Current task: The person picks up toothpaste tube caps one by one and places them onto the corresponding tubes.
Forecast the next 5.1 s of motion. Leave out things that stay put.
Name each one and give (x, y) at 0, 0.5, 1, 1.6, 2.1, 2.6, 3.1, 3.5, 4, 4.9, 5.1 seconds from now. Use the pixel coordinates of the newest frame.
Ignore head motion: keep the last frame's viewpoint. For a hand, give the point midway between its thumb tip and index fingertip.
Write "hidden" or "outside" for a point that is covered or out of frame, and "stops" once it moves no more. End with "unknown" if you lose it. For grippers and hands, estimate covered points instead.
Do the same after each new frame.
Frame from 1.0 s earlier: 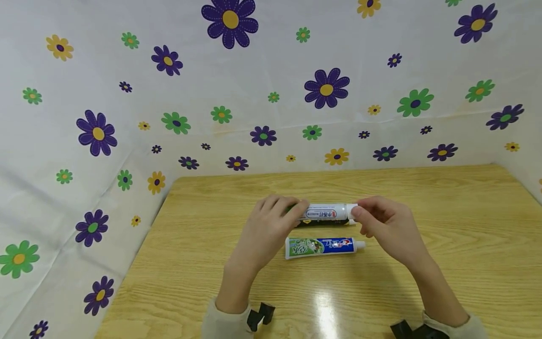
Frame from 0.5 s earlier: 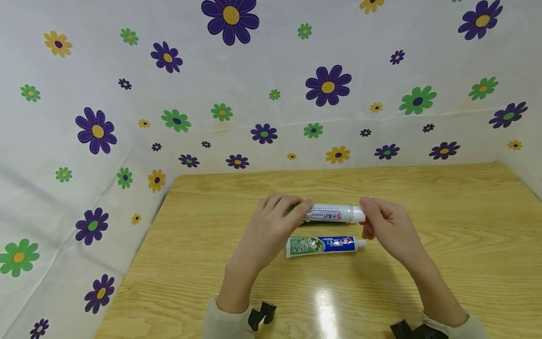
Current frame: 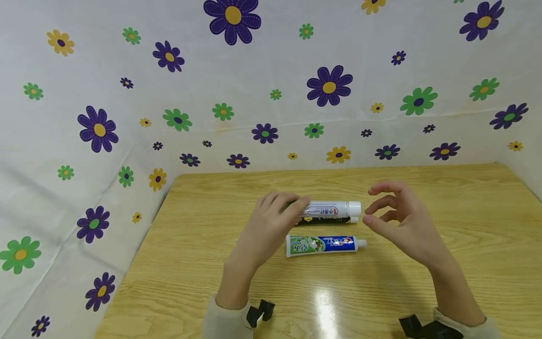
right hand: (354, 201) (348, 214) (348, 212) (347, 210) (347, 214) (341, 218) (342, 214) stops

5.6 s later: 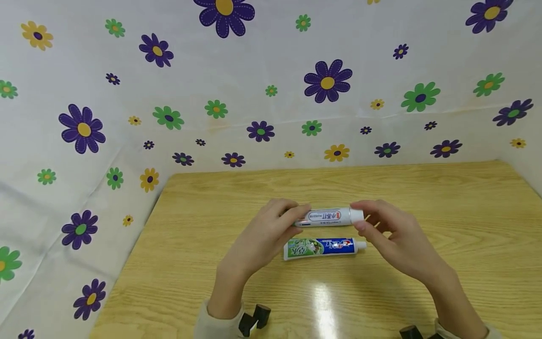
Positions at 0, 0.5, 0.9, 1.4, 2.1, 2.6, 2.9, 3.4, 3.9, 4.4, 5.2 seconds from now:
white and green toothpaste tube: (320, 217) (325, 216) (320, 217) (317, 221) (323, 212) (325, 208) (326, 205) (326, 195) (323, 187) (321, 190) (321, 195)
white toothpaste cap: (357, 216) (364, 211) (369, 209) (365, 215) (368, 207) (369, 202) (367, 196) (361, 186) (355, 183) (348, 187) (346, 194)
left hand: (295, 217) (301, 219) (288, 220) (285, 225) (290, 215) (289, 210) (289, 208) (292, 203) (292, 193) (290, 196) (289, 202)
right hand: (340, 214) (345, 207) (351, 207) (347, 213) (350, 202) (352, 197) (353, 189) (353, 186) (344, 181) (335, 186) (335, 191)

